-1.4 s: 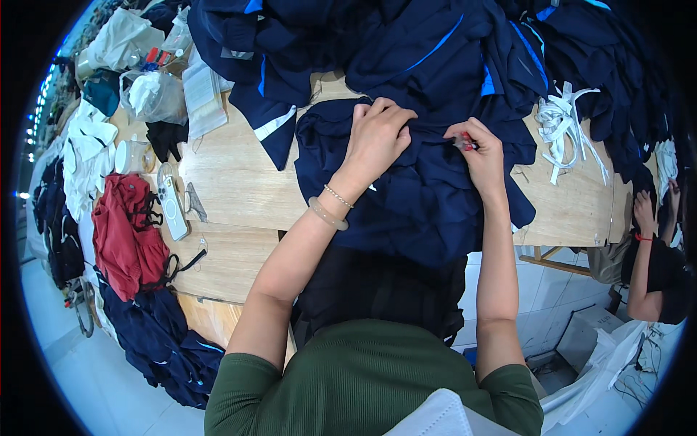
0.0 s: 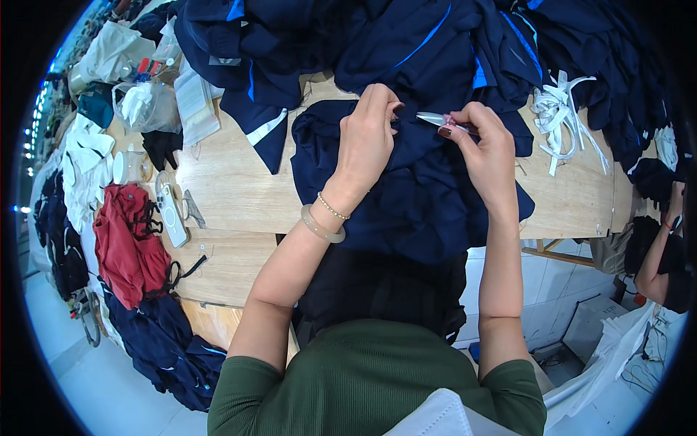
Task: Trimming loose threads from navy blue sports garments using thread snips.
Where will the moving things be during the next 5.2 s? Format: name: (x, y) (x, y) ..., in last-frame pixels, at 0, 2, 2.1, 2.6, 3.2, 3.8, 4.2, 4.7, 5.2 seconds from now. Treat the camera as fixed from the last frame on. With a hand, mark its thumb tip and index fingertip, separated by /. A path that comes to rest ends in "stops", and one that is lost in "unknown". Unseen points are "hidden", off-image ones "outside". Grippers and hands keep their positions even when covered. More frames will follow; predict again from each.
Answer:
navy shorts with white stripes: (412, 183) (399, 184) (400, 184) (408, 179) (406, 176) (402, 161) (397, 163) (396, 172) (399, 177)
red-handled thread snips: (445, 122) (459, 186) (459, 187) (517, 170) (482, 143) (528, 145) (525, 151) (536, 151) (546, 158)
left hand: (390, 101)/(391, 104) (328, 148)/(325, 143) (328, 148)/(325, 144) (263, 139)/(274, 140) (305, 122)/(315, 115) (263, 128)/(276, 116) (255, 134)/(260, 125) (250, 130)/(263, 121) (248, 131)/(270, 118)
right hand: (447, 126)/(459, 124) (461, 159)/(464, 164) (459, 160)/(463, 163) (517, 162)/(506, 156) (471, 144)/(464, 153) (509, 134)/(507, 128) (511, 135)/(507, 130) (526, 134)/(515, 136) (525, 145)/(513, 135)

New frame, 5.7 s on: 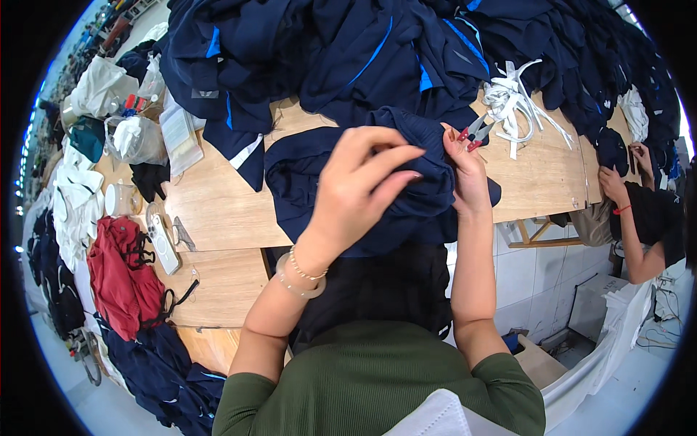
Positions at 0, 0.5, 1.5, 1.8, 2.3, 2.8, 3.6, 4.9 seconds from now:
navy shorts with white stripes: (401, 194) (398, 189) (394, 193) (383, 190) (375, 187) (372, 187) stops
red-handled thread snips: (475, 133) (466, 137) (459, 141) (510, 150) (502, 130) (440, 148) (462, 143) (455, 196)
left hand: (404, 175)/(407, 156) (405, 151)/(407, 151) (381, 151)/(391, 152) (222, 176)/(216, 162) (261, 167)/(266, 159) (294, 181)/(293, 163) (266, 157)/(258, 151) (267, 217)/(262, 203)
right hand: (449, 133)/(431, 124) (440, 131)/(427, 128) (459, 151)/(471, 143) (491, 144)/(487, 146) (482, 120)/(478, 129) (425, 155)/(429, 162) (449, 154)/(455, 141) (457, 194)/(451, 171)

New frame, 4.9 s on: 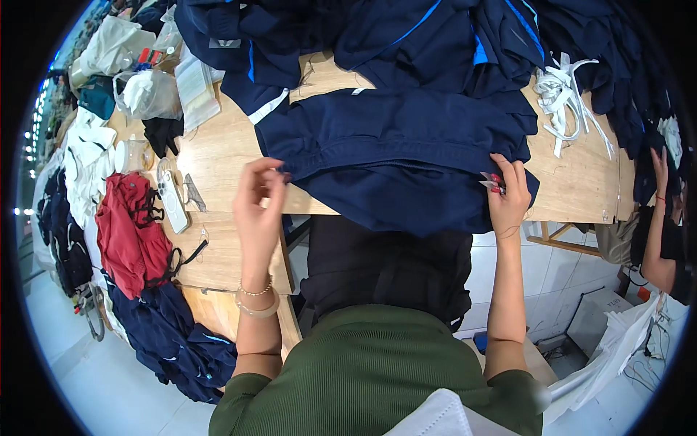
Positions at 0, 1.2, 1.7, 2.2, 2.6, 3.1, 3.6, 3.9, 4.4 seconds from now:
red-handled thread snips: (493, 183) (496, 161) (467, 155) (475, 155) (471, 156) (468, 155) (490, 168) (532, 175) (531, 160)
left hand: (287, 180)/(282, 164) (410, 139)/(423, 136) (414, 138)/(413, 142) (416, 139)/(418, 139) (417, 138)/(421, 137) (414, 139)/(422, 136) (417, 139)/(421, 138) (320, 129)/(336, 120) (275, 138)/(306, 113)
right hand: (495, 181)/(494, 156) (484, 173)/(508, 159) (460, 173)/(486, 155) (464, 170)/(490, 155) (462, 169)/(488, 155) (462, 168)/(487, 155) (436, 199)/(476, 145) (511, 165)/(520, 153) (516, 155)/(522, 146)

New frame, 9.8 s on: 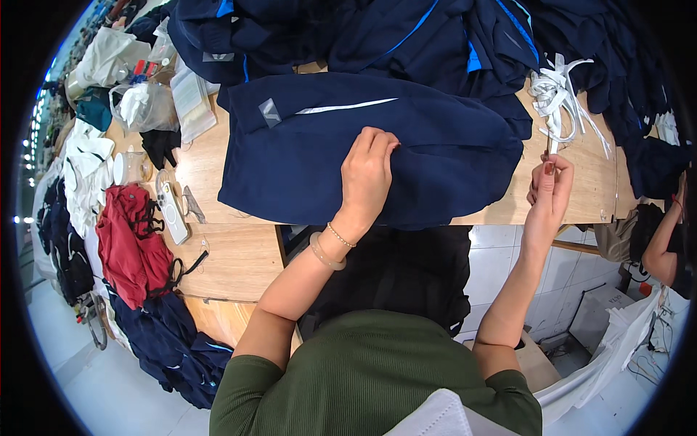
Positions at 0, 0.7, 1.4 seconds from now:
red-handled thread snips: (549, 159) (443, 138) (418, 139)
right hand: (543, 163)/(542, 157) (443, 146)/(458, 138) (422, 144)/(429, 136)

